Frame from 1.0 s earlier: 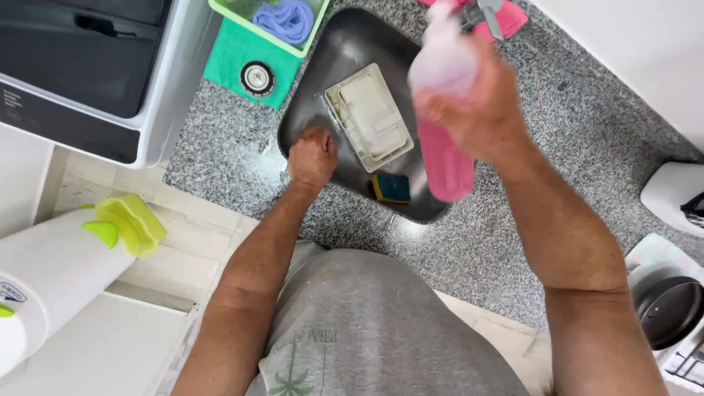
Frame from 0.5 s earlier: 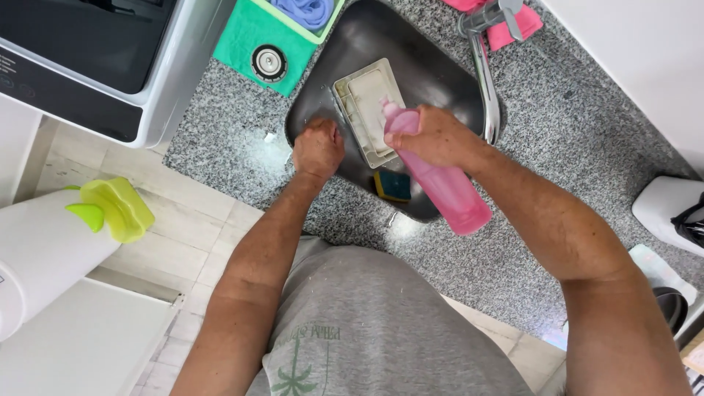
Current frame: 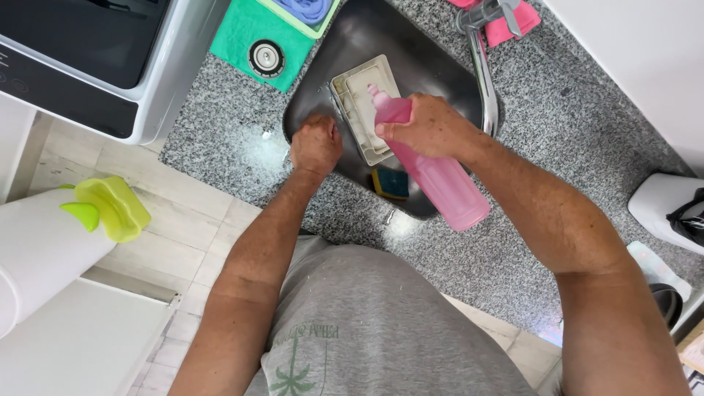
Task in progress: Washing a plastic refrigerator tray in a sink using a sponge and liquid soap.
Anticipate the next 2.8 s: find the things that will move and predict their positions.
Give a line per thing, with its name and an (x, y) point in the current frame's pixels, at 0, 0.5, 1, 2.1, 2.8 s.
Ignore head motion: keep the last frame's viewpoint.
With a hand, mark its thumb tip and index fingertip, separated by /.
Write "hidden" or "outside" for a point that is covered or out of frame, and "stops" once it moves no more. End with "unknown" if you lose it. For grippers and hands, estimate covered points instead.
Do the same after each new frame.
pink dish soap bottle: (431, 165) (432, 161) (424, 149) (442, 179) (458, 183)
right hand: (376, 132)/(405, 125) (378, 126)/(405, 124) (374, 112)/(401, 109) (397, 147)/(420, 150) (442, 171)/(470, 136)

